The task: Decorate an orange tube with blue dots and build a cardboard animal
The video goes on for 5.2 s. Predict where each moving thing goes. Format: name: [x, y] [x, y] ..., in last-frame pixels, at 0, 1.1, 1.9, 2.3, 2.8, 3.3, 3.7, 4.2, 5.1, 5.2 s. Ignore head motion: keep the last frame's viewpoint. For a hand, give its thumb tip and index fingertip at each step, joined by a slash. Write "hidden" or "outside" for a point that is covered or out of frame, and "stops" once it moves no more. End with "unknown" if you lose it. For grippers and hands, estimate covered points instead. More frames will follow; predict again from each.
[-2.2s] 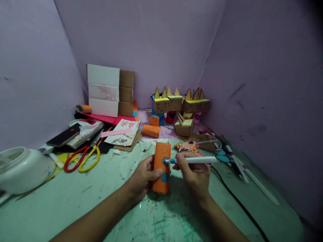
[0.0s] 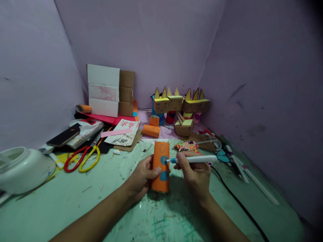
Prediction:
white marker with blue tip: [192, 159] [192, 160] [194, 159] [193, 160] [200, 152] [196, 160] [192, 161] [190, 162] [193, 160] [193, 160]
right hand: [178, 153]/[176, 161] [178, 154]/[176, 161] [179, 153]/[177, 159] [179, 153]/[176, 160] [191, 144]/[187, 141] [182, 155]/[177, 157] [178, 156]/[175, 157] [176, 158]/[173, 161] [179, 156]/[175, 158] [178, 155]/[176, 157]

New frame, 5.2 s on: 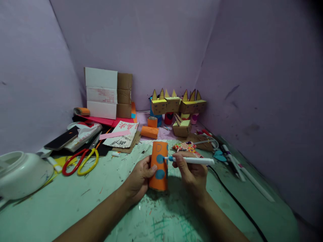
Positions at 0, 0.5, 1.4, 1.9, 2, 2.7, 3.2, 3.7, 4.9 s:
white marker with blue tip: [190, 160] [187, 162] [190, 160] [197, 156] [193, 154] [194, 153] [190, 151] [189, 152] [183, 153]
right hand: [176, 156]/[173, 158] [173, 159]/[170, 162] [176, 155]/[173, 159] [186, 149]/[183, 143] [183, 148]/[180, 143] [184, 144]/[182, 145] [185, 142]/[184, 150] [182, 144]/[183, 150] [176, 148]/[176, 152]

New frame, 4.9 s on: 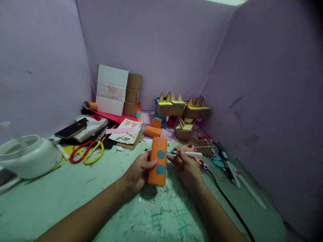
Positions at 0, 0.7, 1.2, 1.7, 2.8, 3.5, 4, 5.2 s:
white marker with blue tip: [185, 153] [186, 154] [192, 155] [190, 156] [205, 148] [191, 152] [188, 152] [192, 148]
left hand: [162, 162]/[162, 154] [160, 160]/[161, 152] [161, 160]/[163, 156] [159, 164]/[164, 162] [170, 162]/[166, 144] [168, 162]/[163, 144] [169, 163]/[163, 143] [168, 162]/[162, 146]
right hand: [180, 148]/[179, 152] [177, 148]/[174, 144] [195, 150]/[183, 147] [181, 150]/[181, 150] [194, 143]/[186, 145] [176, 148]/[174, 150] [174, 150]/[173, 151] [179, 143]/[177, 146]

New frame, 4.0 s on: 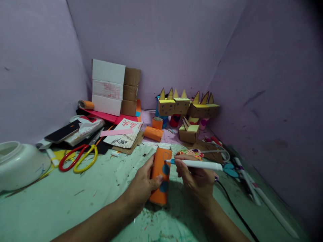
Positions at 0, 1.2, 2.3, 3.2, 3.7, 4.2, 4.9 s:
white marker with blue tip: [194, 164] [199, 158] [198, 162] [196, 163] [196, 162] [193, 163] [191, 166]
right hand: [176, 161]/[174, 161] [182, 151]/[179, 155] [181, 155]/[179, 155] [179, 157]/[176, 159] [179, 155]/[177, 155] [177, 157]/[174, 156] [173, 159]/[170, 159]

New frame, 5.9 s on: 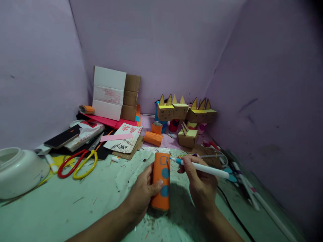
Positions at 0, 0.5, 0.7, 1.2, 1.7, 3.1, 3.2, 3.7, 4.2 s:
white marker with blue tip: [201, 167] [195, 168] stops
right hand: [184, 159]/[181, 162] [179, 161]/[176, 163] [179, 162]/[176, 165] [180, 161]/[177, 165] [181, 160]/[178, 164] [179, 162]/[176, 165] [179, 161]/[176, 163] [179, 162]/[176, 168] [179, 161]/[176, 162]

